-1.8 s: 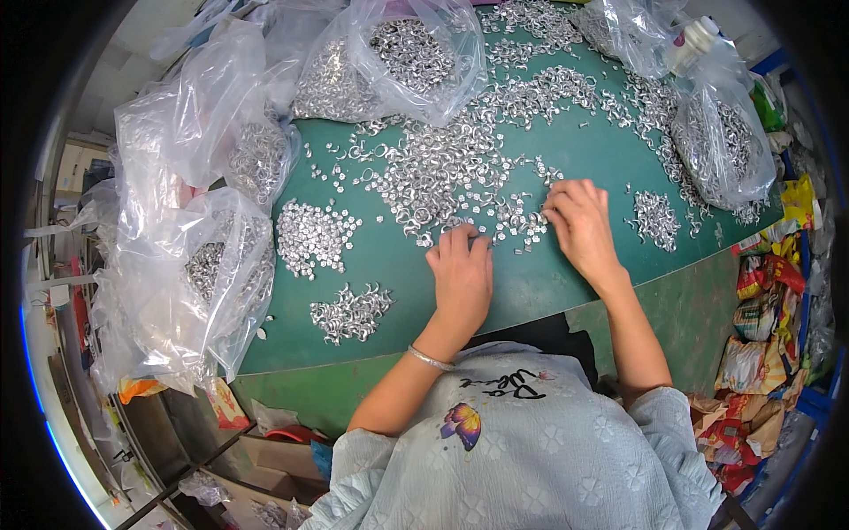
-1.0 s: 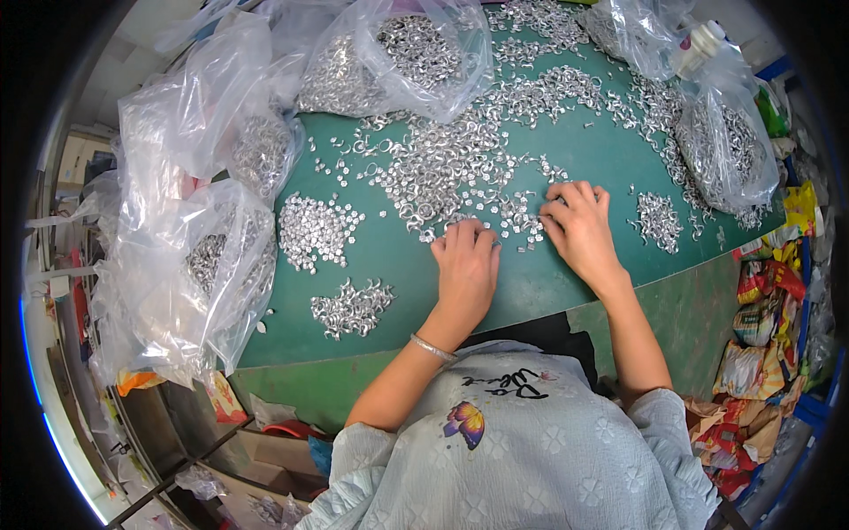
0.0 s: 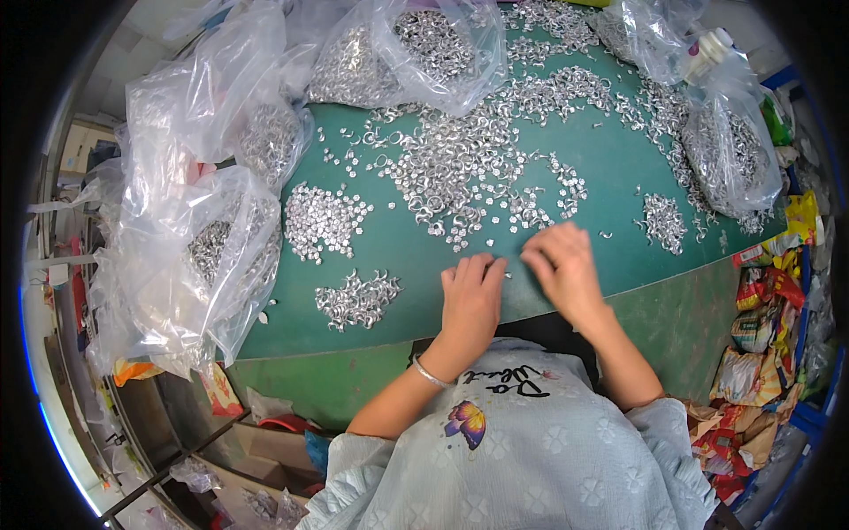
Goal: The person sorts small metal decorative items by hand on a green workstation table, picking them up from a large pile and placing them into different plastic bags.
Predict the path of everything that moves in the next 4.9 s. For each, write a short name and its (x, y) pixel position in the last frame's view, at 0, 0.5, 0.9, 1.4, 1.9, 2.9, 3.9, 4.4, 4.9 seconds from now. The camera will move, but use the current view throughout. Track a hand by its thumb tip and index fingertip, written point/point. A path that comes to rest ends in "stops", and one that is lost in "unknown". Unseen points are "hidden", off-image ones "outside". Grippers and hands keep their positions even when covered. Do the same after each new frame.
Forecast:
small silver metal piece: hidden hidden hidden hidden hidden (549, 222) (550, 245) hidden hidden
left hand: (502, 280)/(504, 264) (451, 294)/(457, 279) (421, 301)/(422, 282) (542, 248)/(552, 223) (536, 255)/(546, 229) (534, 233)/(541, 220) (550, 259)/(548, 220) (545, 262)/(556, 240) (529, 262)/(539, 243)
right hand: (530, 252)/(534, 248) (540, 225)/(543, 217) (603, 211)/(606, 206) (578, 213)/(578, 186) (574, 215)/(575, 200) (562, 230)/(561, 221) (554, 251)/(551, 242) (610, 222)/(610, 207) (578, 223)/(583, 213)

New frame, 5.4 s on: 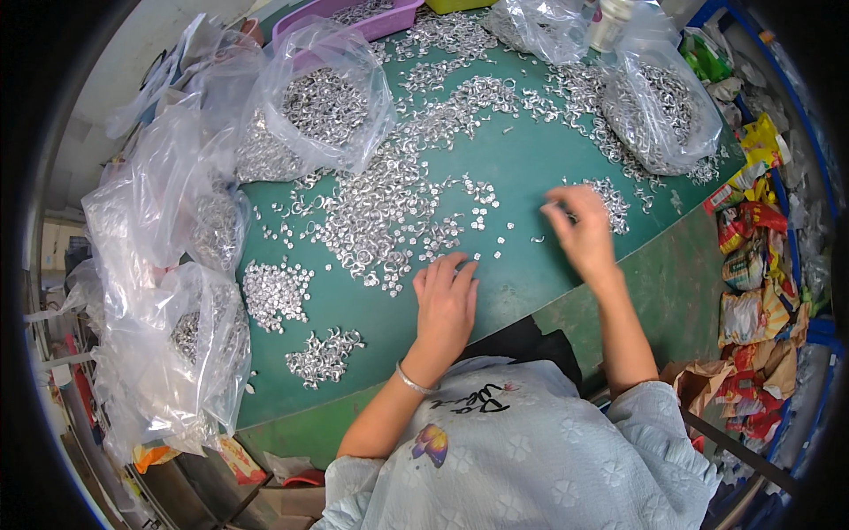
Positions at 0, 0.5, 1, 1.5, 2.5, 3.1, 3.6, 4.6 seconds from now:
small curved silver piece: (537, 240) (537, 240) (538, 244) (563, 239) (570, 207) hidden hidden hidden
small curved silver piece: hidden hidden (599, 228) (578, 241) (614, 204) hidden hidden hidden
left hand: (473, 285)/(475, 263) (519, 264)/(525, 238) (527, 254)/(531, 244) (555, 252)/(558, 223) (564, 225)/(569, 211) (552, 233)/(557, 218) (547, 240)/(550, 223) (373, 336)/(370, 324)
right hand: (549, 210)/(553, 202) (582, 207)/(585, 201) (592, 233)/(600, 223) (581, 250)/(583, 238) (604, 209)/(611, 200) (593, 214)/(595, 207) (596, 204)/(598, 201) (420, 259)/(416, 244)

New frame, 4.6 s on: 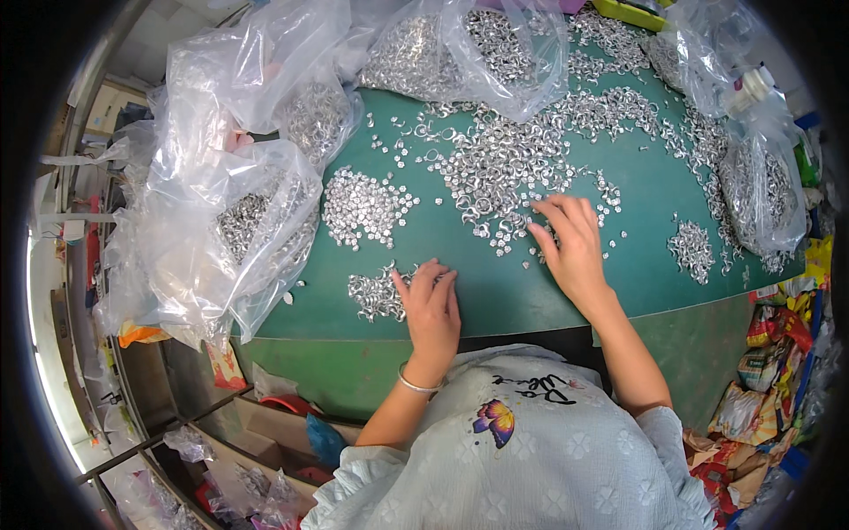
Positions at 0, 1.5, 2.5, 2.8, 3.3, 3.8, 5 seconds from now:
left hand: (448, 288)/(452, 275) (505, 252)/(503, 229) (494, 246)/(486, 225) (491, 246)/(484, 226) (475, 242)/(462, 215) (480, 241)/(464, 209) (582, 243)/(611, 215)
right hand: (531, 231)/(535, 214) (739, 210)/(746, 200) (518, 221)/(522, 208) (522, 216)/(519, 209) (504, 208)/(505, 195) (701, 178)/(703, 172) (617, 186)/(614, 166)

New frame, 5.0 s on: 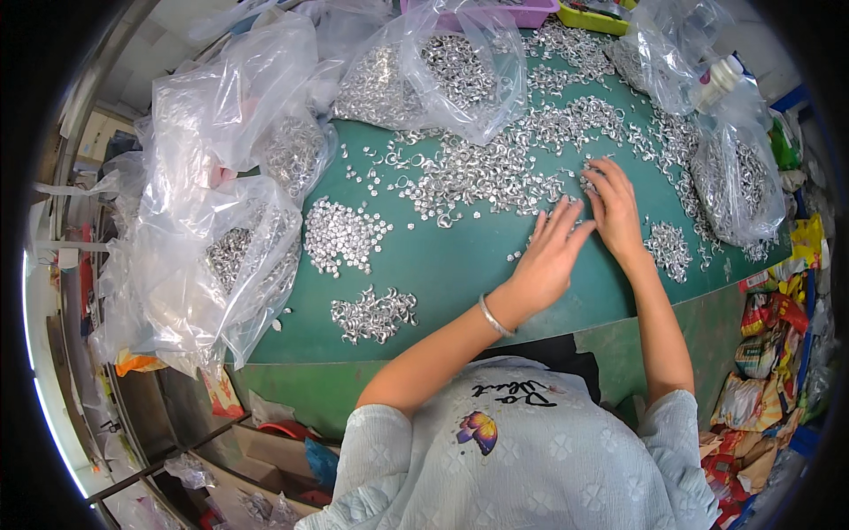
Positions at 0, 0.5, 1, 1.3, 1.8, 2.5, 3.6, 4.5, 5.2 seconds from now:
silver metal ring: hidden hidden (510, 200) (514, 202) (529, 212) hidden hidden hidden hidden
left hand: (556, 254)/(582, 224) (490, 234)/(491, 215) (509, 197)/(504, 193) (510, 194)/(508, 190) (523, 211)/(523, 201) (399, 203)/(399, 200) (224, 255)/(225, 249) (340, 249)/(339, 238) (217, 101)/(216, 99)
right hand: (588, 195)/(583, 176) (566, 230)/(562, 214) (532, 213)/(532, 192) (518, 212)/(516, 203) (537, 203)/(532, 203) (553, 226)/(550, 215) (562, 231)/(560, 226) (529, 258)/(528, 247) (519, 284)/(518, 273)

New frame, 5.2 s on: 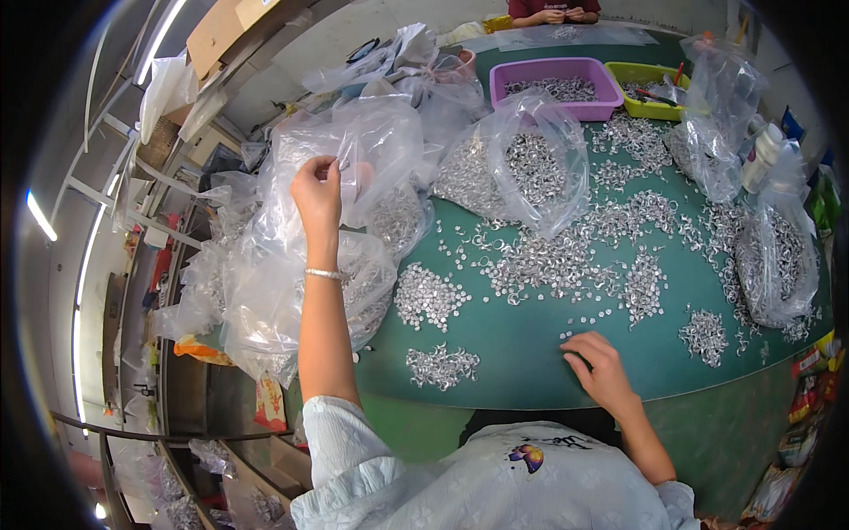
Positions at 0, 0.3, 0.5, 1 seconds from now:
left hand: (338, 164)/(336, 162) (340, 169)/(338, 159) (440, 251)/(443, 230) (561, 312)/(563, 285)
right hand: (567, 358)/(567, 348) (581, 352)/(581, 344) (612, 333)/(616, 318) (593, 303)/(595, 279)

